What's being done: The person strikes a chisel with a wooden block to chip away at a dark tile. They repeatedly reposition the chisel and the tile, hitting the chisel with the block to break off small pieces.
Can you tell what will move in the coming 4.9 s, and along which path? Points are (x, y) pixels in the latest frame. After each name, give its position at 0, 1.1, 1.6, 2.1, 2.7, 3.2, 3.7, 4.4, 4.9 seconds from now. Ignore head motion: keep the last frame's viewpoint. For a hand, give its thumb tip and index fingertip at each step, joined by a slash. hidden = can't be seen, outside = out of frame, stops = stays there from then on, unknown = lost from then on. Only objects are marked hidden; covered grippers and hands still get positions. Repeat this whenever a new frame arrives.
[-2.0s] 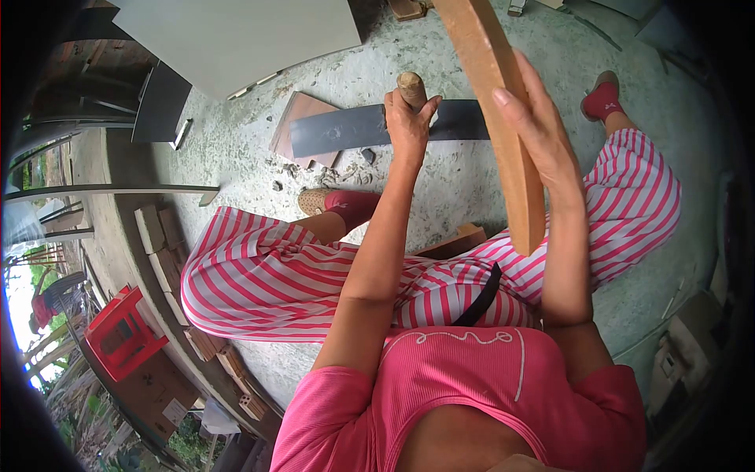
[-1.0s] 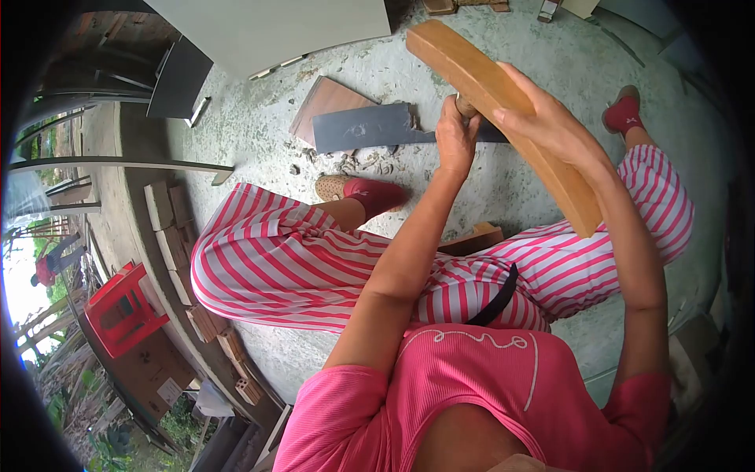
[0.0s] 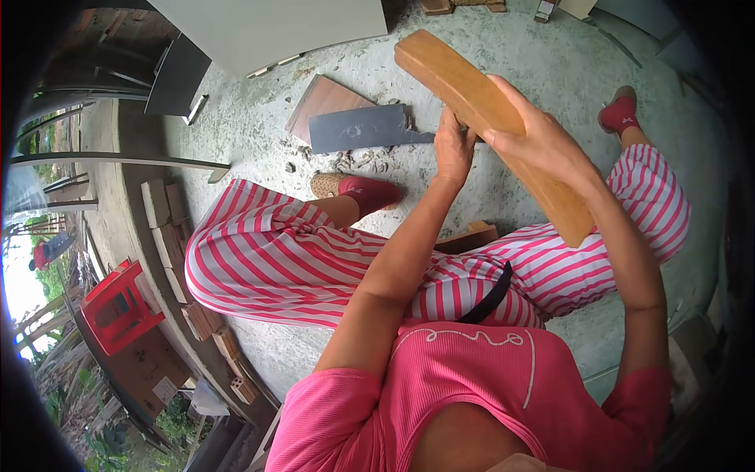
curved wooden block: (505, 124) (538, 93) (540, 90) (543, 96) (537, 101) (532, 101) (526, 100) (553, 100) (547, 100)
wooden-handled chisel: (460, 126) (463, 124) (446, 113) (393, 149) (373, 156) (354, 134) (346, 87) (425, 124) (428, 137)
long dark notched tile: (415, 130) (415, 130) (415, 130) (415, 130) (423, 134) (422, 101) (432, 83) (436, 108) (433, 128)
pinkish-brown wood-grain panel: (327, 107) (327, 107) (327, 107) (327, 107) (327, 107) (327, 107) (311, 82) stops
left hand: (475, 128)/(462, 108) (473, 132)/(462, 112) (463, 113)/(449, 107) (390, 124)/(384, 131) (362, 135)/(363, 142) (340, 113)/(345, 117) (352, 66)/(349, 68) (440, 123)/(440, 116) (443, 136)/(440, 132)
right hand: (494, 137)/(492, 78) (521, 98)/(532, 32) (526, 86)/(539, 30) (531, 93)/(546, 52) (523, 104)/(540, 60) (520, 105)/(535, 63) (514, 103)/(529, 61) (541, 101)/(558, 63) (536, 100)/(550, 65)

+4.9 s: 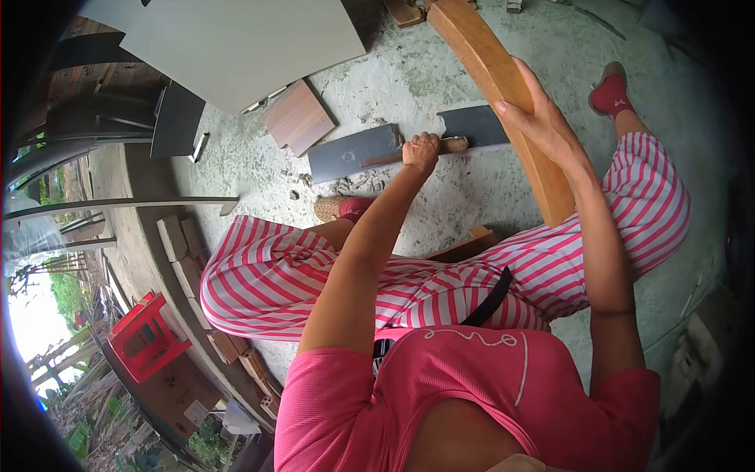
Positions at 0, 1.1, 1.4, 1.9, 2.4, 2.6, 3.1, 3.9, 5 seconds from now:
wooden-handled chisel: (418, 151) (421, 134) (431, 120) (491, 134) (465, 143) (456, 155) (432, 152) (352, 94) (402, 89)
long dark notched tile: (413, 145) (416, 135) (425, 122) (482, 126) (461, 130) (454, 138) (425, 143) (402, 130) (402, 130)
left hand: (432, 148)/(429, 144) (434, 135)/(435, 131) (447, 125)/(447, 116) (521, 141)/(529, 126) (478, 146)/(478, 141) (471, 154)/(470, 151) (447, 146)/(444, 145) (368, 81)/(353, 82) (413, 69)/(398, 69)
right hand: (500, 105)/(515, 62) (495, 107)/(510, 61) (491, 107)/(506, 61) (496, 103)/(513, 58) (496, 103)/(514, 59) (491, 105)/(509, 60) (492, 106)/(512, 62) (482, 105)/(501, 61) (513, 103)/(534, 76)

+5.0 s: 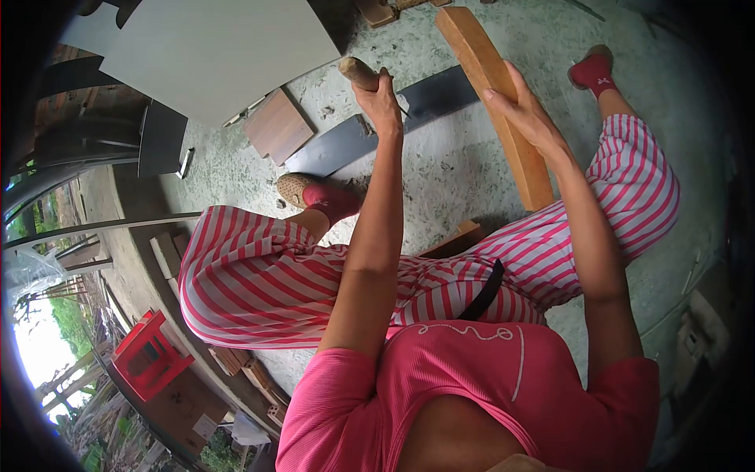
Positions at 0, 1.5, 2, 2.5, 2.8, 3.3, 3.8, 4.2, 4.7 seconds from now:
curved wooden block: (501, 97) (450, 86) (432, 78) (460, 77) (467, 70) (458, 68) (424, 81) (417, 94) (417, 96)
wooden-handled chisel: (376, 90) (402, 102) (392, 100) (396, 98) (387, 91) (385, 93) (391, 101) (386, 100) (381, 100)
left hand: (385, 68)/(370, 70) (422, 91)/(409, 81) (410, 91)/(404, 86) (418, 90)/(406, 85) (404, 78)/(393, 77) (400, 79)/(388, 79) (406, 82)/(387, 73) (408, 86)/(396, 81) (406, 90)/(393, 82)
right hand: (488, 94)/(510, 64) (416, 99)/(409, 42) (391, 84)/(398, 34) (425, 76)/(430, 28) (432, 68)/(440, 19) (418, 68)/(429, 22) (382, 91)/(389, 55) (375, 107)/(373, 58) (381, 108)/(385, 60)

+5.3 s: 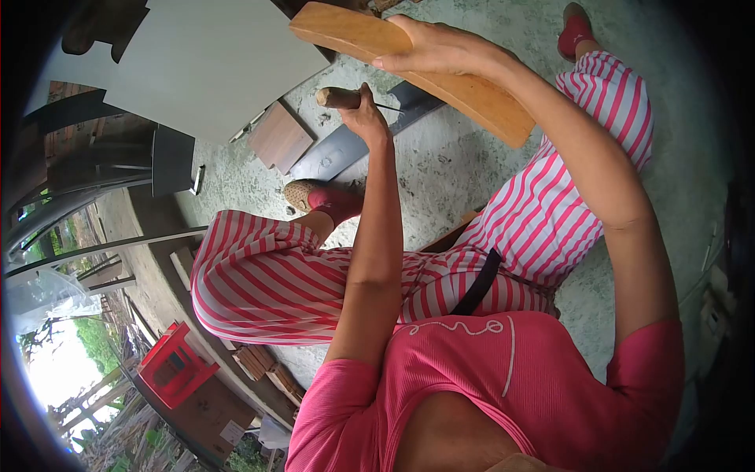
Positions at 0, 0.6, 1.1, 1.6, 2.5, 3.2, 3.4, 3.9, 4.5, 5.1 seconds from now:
curved wooden block: (420, 63) (409, 65) (406, 64) (414, 85) (434, 76) (418, 94) (428, 82) (425, 82) (420, 76) (401, 88)
wooden-handled chisel: (359, 101) (363, 102) (366, 97) (361, 100) (385, 98) hidden hidden hidden (382, 104) (372, 104)
left hand: (366, 84)/(358, 89) (369, 87)/(359, 89) (377, 82)/(365, 82) (370, 82)/(361, 81) (401, 87)/(392, 87) (400, 91)/(388, 82) (374, 109)/(370, 105) (500, 458)/(521, 444) (467, 296)/(483, 267) (394, 90)/(378, 82)
right hand: (377, 68)/(390, 28) (364, 78)/(381, 40) (360, 79)/(377, 37) (365, 88)/(385, 54) (388, 81)/(410, 52) (389, 104)/(406, 68) (395, 92)/(416, 59) (395, 90)/(418, 59) (390, 87)/(410, 53) (378, 105)/(399, 67)

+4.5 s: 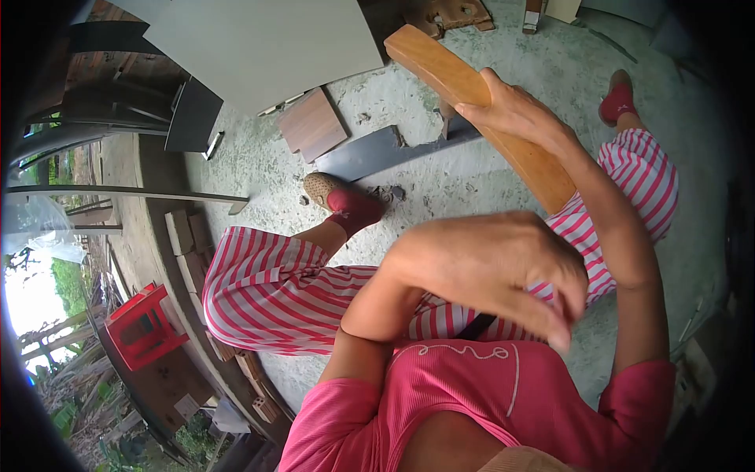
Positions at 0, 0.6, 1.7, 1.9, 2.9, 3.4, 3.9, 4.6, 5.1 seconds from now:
curved wooden block: (490, 109) (471, 115) (499, 94) (478, 118) (480, 126) (486, 96) (505, 90) (481, 120) (469, 128)
wooden-handled chisel: (446, 124) (431, 120) (441, 120) (437, 127) (425, 124) (432, 110) (422, 108) (438, 123) (425, 118)
left hand: (540, 326)/(545, 303) (454, 113)/(440, 99) (457, 124)/(446, 109) (460, 124)/(448, 108) (447, 122)/(441, 113) (450, 110)/(441, 105) (441, 103)/(428, 103) (452, 117)/(443, 109) (445, 119)/(440, 111)
right hand: (462, 111)/(483, 83) (449, 125)/(471, 93) (454, 90)/(465, 63) (459, 124)/(475, 90) (453, 138)/(478, 104) (453, 103)/(476, 70) (469, 88)/(489, 59) (458, 133)/(472, 99) (451, 142)/(463, 107)

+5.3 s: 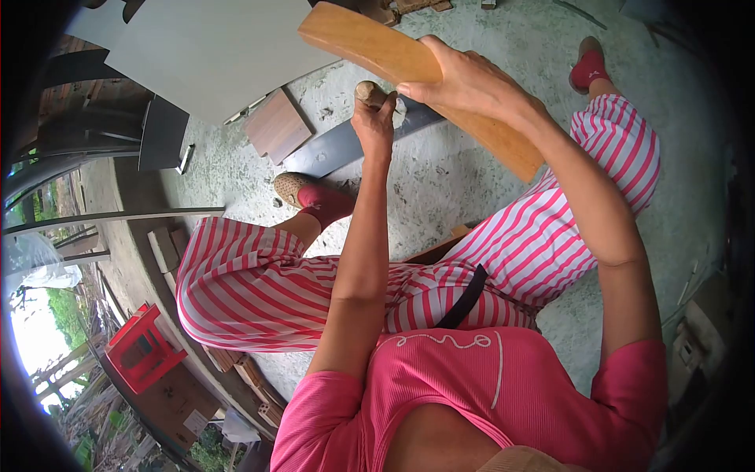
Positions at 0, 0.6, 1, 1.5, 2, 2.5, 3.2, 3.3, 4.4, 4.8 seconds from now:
curved wooden block: (429, 80) (432, 77) (428, 77) (416, 83) (422, 103) (421, 108) (451, 65) (458, 57) (450, 61) (420, 118)
wooden-handled chisel: (374, 104) (382, 106) (391, 111) (397, 117) (401, 118) (390, 114) (375, 108) (368, 102) (394, 111) (401, 112)
left hand: (393, 93)/(382, 93) (403, 98)/(389, 95) (410, 107)/(398, 101) (411, 111)/(400, 104) (417, 111)/(406, 99) (419, 113)/(409, 102) (397, 99)/(384, 97) (387, 94)/(376, 94) (414, 107)/(399, 105) (419, 111)/(413, 103)
right hand: (405, 98)/(428, 61) (405, 95)/(429, 58) (410, 103)/(419, 43) (423, 113)/(424, 44) (429, 126)/(427, 68) (428, 133)/(421, 81) (434, 90)/(449, 43) (436, 76)/(455, 33) (430, 85)/(446, 34) (427, 140)/(415, 87)

